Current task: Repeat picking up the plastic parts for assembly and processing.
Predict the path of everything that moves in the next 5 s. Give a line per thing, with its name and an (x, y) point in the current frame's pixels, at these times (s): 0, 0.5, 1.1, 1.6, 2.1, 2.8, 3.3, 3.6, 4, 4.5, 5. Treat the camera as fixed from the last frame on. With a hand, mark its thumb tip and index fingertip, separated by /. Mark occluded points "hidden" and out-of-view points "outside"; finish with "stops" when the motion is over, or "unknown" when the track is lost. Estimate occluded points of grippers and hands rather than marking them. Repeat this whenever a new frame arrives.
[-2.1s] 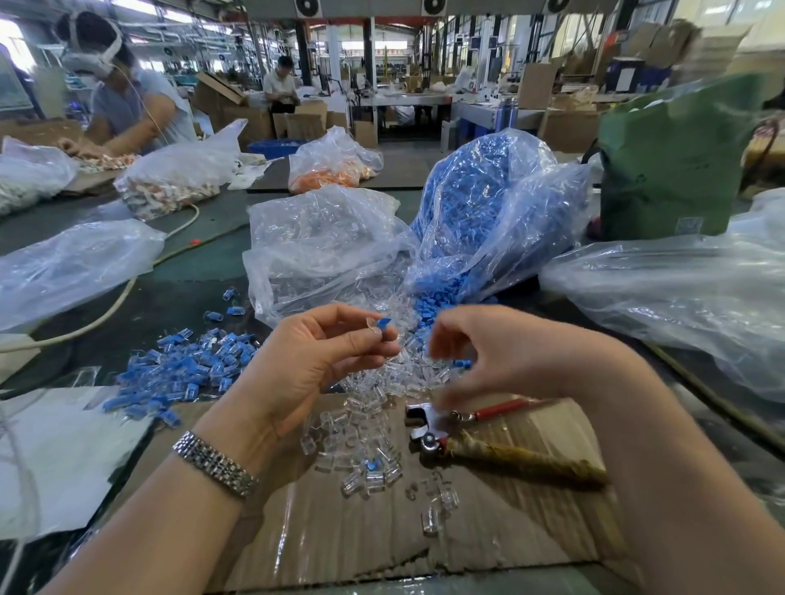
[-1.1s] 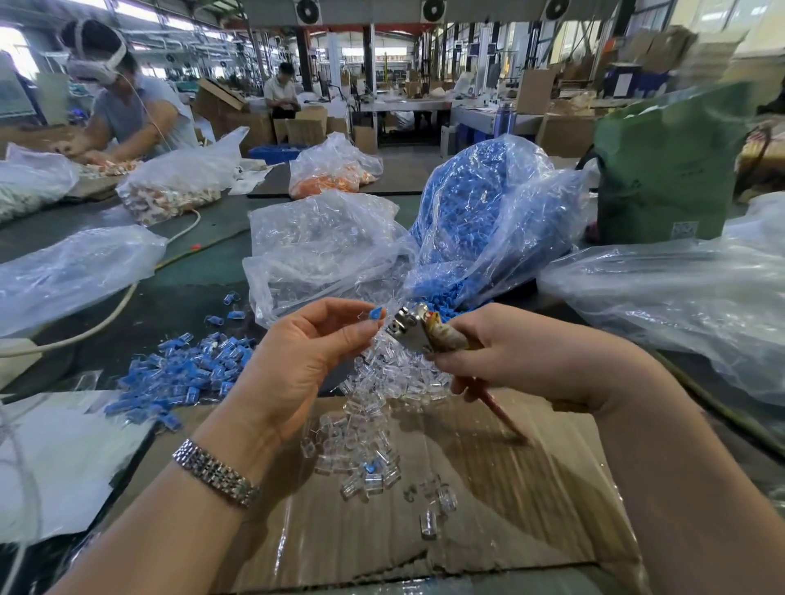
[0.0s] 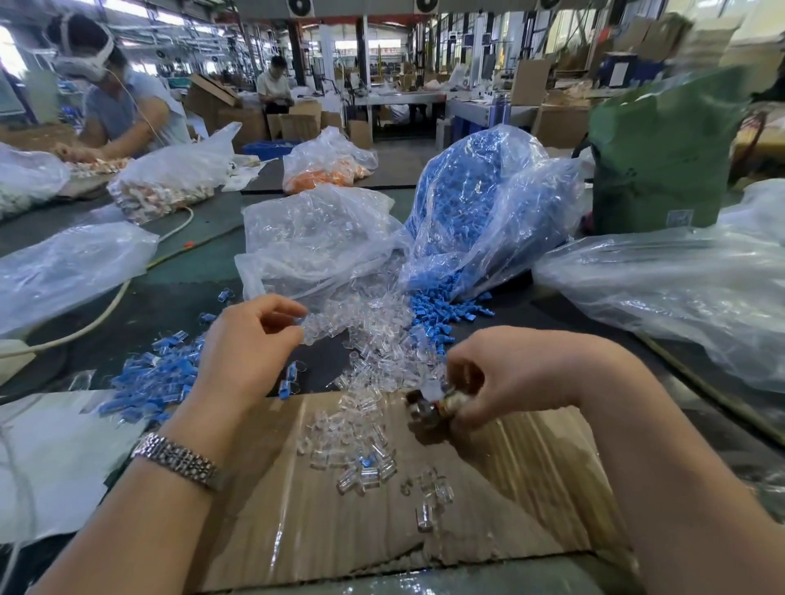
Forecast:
pliers with red and taped handles: (456, 404) (480, 433) (473, 433) (473, 433) (473, 433) (462, 428) (454, 343) (441, 339) (432, 336) (441, 352) (452, 419)
small clear plastic housing: hidden hidden (341, 332) (380, 341) (383, 339) (372, 329) (369, 316) (376, 315) (376, 320) hidden hidden
small blue plastic insert: hidden hidden hidden (420, 319) (391, 339) (382, 327) (374, 310) (381, 309) (380, 314) hidden hidden
left hand: (302, 327)/(309, 313) (307, 335)/(330, 321) (330, 317)/(336, 311) (385, 353)/(381, 313) (394, 359)/(391, 317) (371, 343)/(380, 328) (367, 329)/(370, 308) (377, 327)/(378, 305) (377, 327)/(382, 308) (340, 314)/(338, 293) (347, 352)/(359, 341)
right hand: (447, 425)/(464, 397) (434, 447)/(439, 402) (454, 358)/(450, 352) (421, 319)/(421, 317) (397, 335)/(393, 335) (467, 479)/(453, 406) (427, 362)/(461, 373) (412, 353)/(442, 369) (391, 340)/(430, 374) (403, 367)/(446, 374) (444, 446)/(441, 404)

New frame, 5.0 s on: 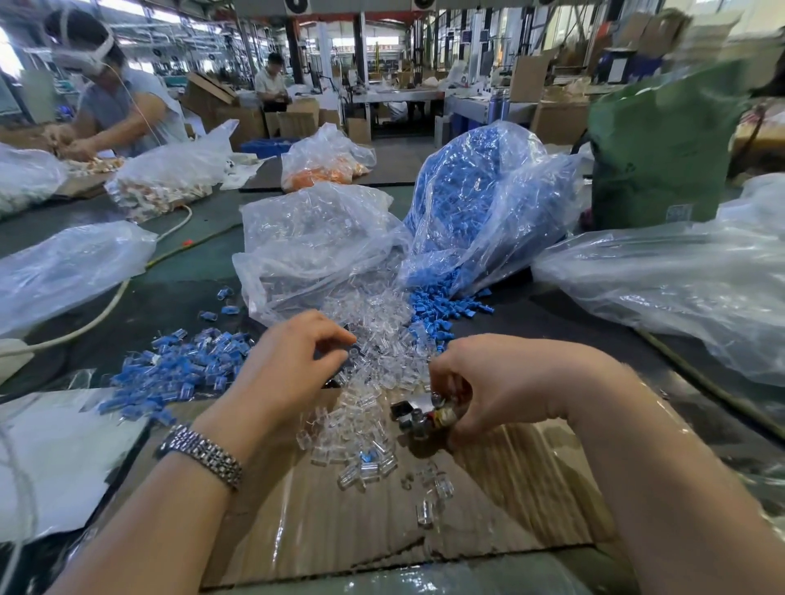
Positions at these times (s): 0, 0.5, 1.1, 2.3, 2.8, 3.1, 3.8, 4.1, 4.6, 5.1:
pliers with red and taped handles: (451, 415) (472, 431) (472, 431) (472, 431) (457, 425) (453, 335) (426, 337) (424, 337) (419, 329) (455, 400)
small clear plastic housing: hidden hidden (355, 329) (374, 333) (356, 317) (347, 305) (365, 320) (364, 322) (363, 316) hidden
small blue plastic insert: hidden hidden hidden (384, 334) (362, 311) (356, 299) (371, 312) (369, 314) (365, 308) hidden
left hand: (346, 349)/(358, 337) (352, 352)/(360, 347) (348, 334)/(355, 324) (372, 349)/(385, 331) (356, 331)/(363, 312) (350, 321)/(359, 300) (367, 323)/(374, 303) (364, 326)/(369, 306) (361, 322)/(366, 301) (280, 332)/(298, 326)
right hand: (444, 441)/(440, 399) (466, 314)/(460, 319) (453, 332)/(445, 331) (389, 330)/(387, 328) (464, 442)/(455, 407) (441, 359)/(470, 368) (402, 348)/(429, 366) (391, 347)/(427, 365) (383, 331)/(420, 372) (449, 432)/(452, 399)

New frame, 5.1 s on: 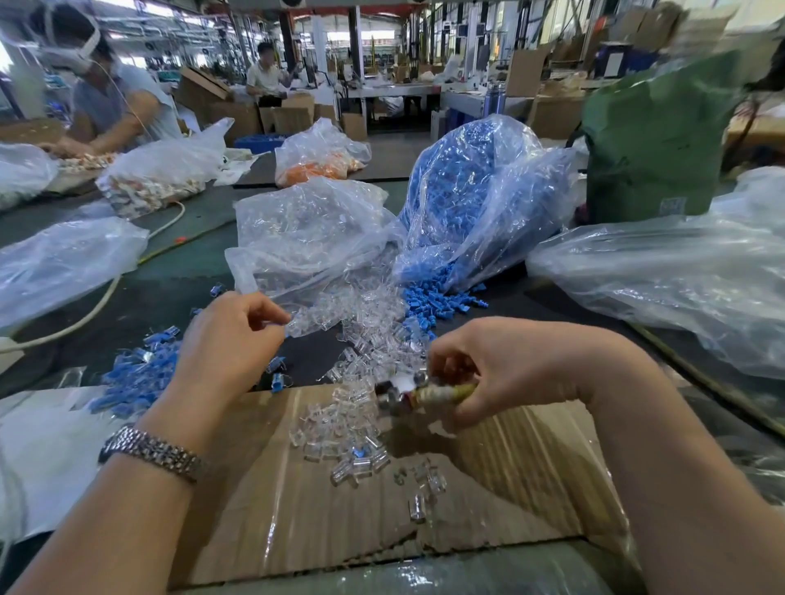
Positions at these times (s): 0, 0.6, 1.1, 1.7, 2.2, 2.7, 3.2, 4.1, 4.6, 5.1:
pliers with red and taped handles: (449, 394) (462, 427) (462, 427) (462, 427) (462, 427) (462, 427) (462, 427) (446, 325) (428, 333) (429, 336)
small clear plastic housing: hidden hidden (351, 330) (367, 328) (370, 319) (371, 316) (367, 319) (351, 298) (366, 309) (363, 309)
small blue plastic insert: hidden hidden hidden hidden (382, 310) (377, 310) (375, 319) (355, 291) (370, 301) (364, 302)
left hand: (274, 327)/(292, 321) (347, 347)/(350, 355) (345, 334)/(338, 335) (360, 336)/(373, 320) (360, 323)/(369, 313) (367, 318)/(382, 314) (367, 335)/(378, 318) (351, 311)/(358, 292) (368, 320)/(372, 301) (361, 314)/(363, 296)
right hand: (443, 426)/(446, 393) (423, 407)/(435, 389) (432, 350)/(436, 344) (404, 318)/(407, 317) (389, 307)/(390, 308) (385, 307)/(385, 310) (381, 318)/(381, 316) (423, 346)/(441, 360) (398, 345)/(426, 370) (393, 353)/(430, 368)

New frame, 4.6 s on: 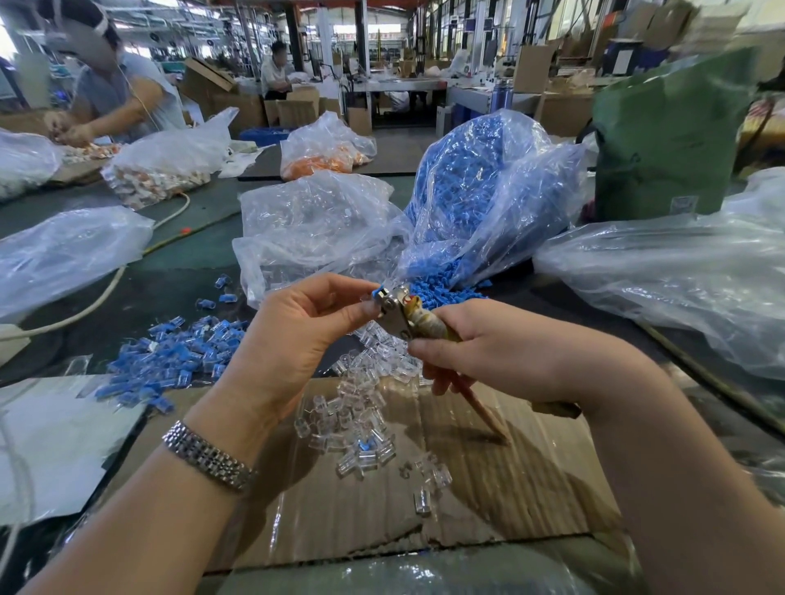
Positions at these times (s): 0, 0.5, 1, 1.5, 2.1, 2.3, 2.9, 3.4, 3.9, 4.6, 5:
pliers with red and taped handles: (434, 328) (436, 331) (460, 411) (474, 423) (474, 423) (474, 423) (474, 423) (474, 423) (460, 422) (436, 330) (425, 321)
small clear plastic housing: hidden hidden hidden hidden (350, 332) (354, 319) (375, 322) (375, 322) (366, 312) (372, 307) (370, 305)
small blue plastic insert: hidden hidden hidden hidden hidden hidden (384, 318) (385, 324) (375, 310) (378, 299) (373, 298)
left hand: (374, 313)/(379, 294) (367, 307)/(370, 289) (321, 359)/(343, 343) (354, 372)/(349, 364) (346, 336)/(345, 323) (345, 327)/(354, 315) (371, 335)/(385, 318) (373, 342)/(387, 323) (364, 326)/(373, 307) (374, 316)/(382, 294) (370, 311)/(377, 292)
right hand: (405, 340)/(432, 365) (399, 347)/(435, 363) (458, 447)/(446, 394) (453, 332)/(458, 332) (435, 345)/(433, 338) (442, 338)/(448, 327) (393, 324)/(385, 308) (392, 323)/(388, 318) (462, 457)/(446, 395) (412, 344)/(433, 361) (387, 326)/(424, 353)

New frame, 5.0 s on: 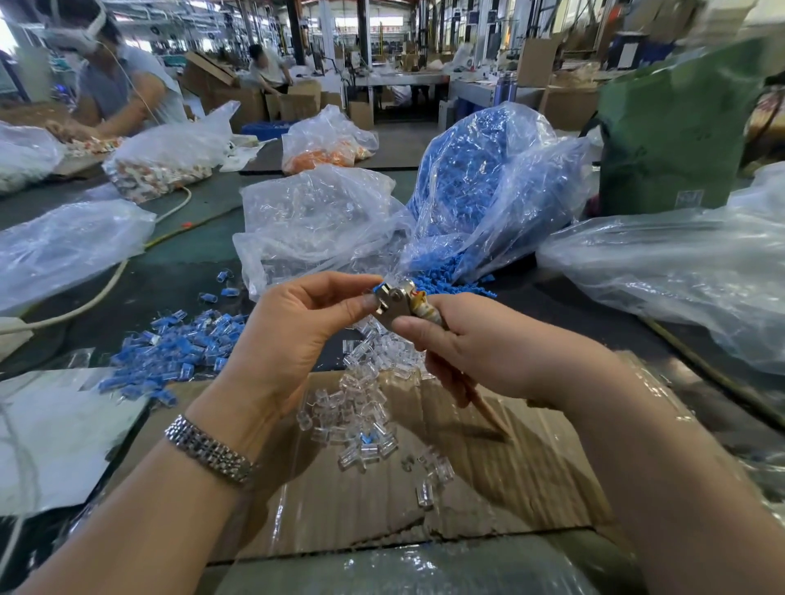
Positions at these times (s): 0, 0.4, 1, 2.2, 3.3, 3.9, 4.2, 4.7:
pliers with red and taped handles: (428, 314) (454, 351) (456, 419) (472, 421) (472, 421) (472, 421) (472, 421) (460, 421)
small clear plastic housing: hidden hidden hidden (373, 316) (400, 318) (387, 313) (388, 312) (371, 302)
small blue plastic insert: hidden hidden hidden hidden (409, 317) (397, 309) (395, 311) (378, 296)
left hand: (373, 305)/(380, 285) (342, 308)/(348, 288) (358, 338)/(358, 338) (368, 319)/(379, 303) (396, 322)/(403, 323) (384, 312)/(395, 312) (387, 325)/(397, 311) (369, 311)/(377, 297)
right hand: (391, 320)/(427, 347) (428, 377)/(459, 372) (456, 453)/(442, 392) (457, 335)/(445, 327) (433, 306)/(428, 321) (405, 313)/(399, 301) (403, 306)/(399, 307) (475, 448)/(450, 392)

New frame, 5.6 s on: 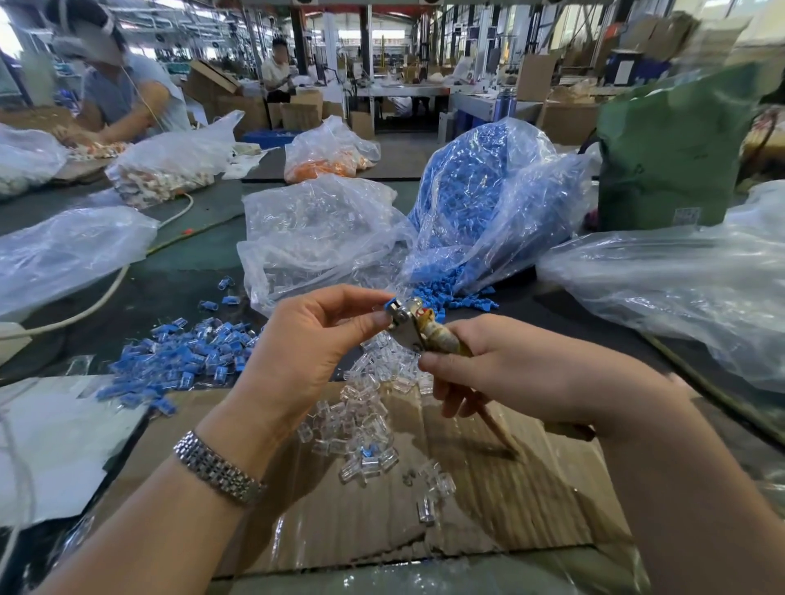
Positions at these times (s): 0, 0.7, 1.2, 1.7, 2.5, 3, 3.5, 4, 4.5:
pliers with red and taped handles: (445, 342) (464, 418) (485, 455) (481, 451) (481, 451) (481, 451) (450, 415) (452, 340) (442, 336)
small clear plastic housing: hidden hidden hidden hidden (383, 319) (386, 325) (369, 309) (382, 308) (385, 315)
small blue plastic insert: hidden hidden hidden hidden (397, 319) (396, 324) (374, 303) (387, 300) (390, 307)
left hand: (388, 319)/(394, 300) (293, 324)/(309, 310) (348, 336)/(370, 315) (351, 332)/(358, 324) (379, 336)/(394, 324) (381, 340)/(392, 323) (363, 322)/(377, 307) (378, 317)/(387, 293) (386, 320)/(393, 298)
right hand: (417, 356)/(441, 381) (467, 444)/(472, 411) (453, 476)/(450, 416) (479, 325)/(480, 318) (408, 320)/(405, 315) (407, 349)/(410, 321) (453, 435)/(464, 419) (425, 360)/(439, 372) (405, 343)/(441, 364)

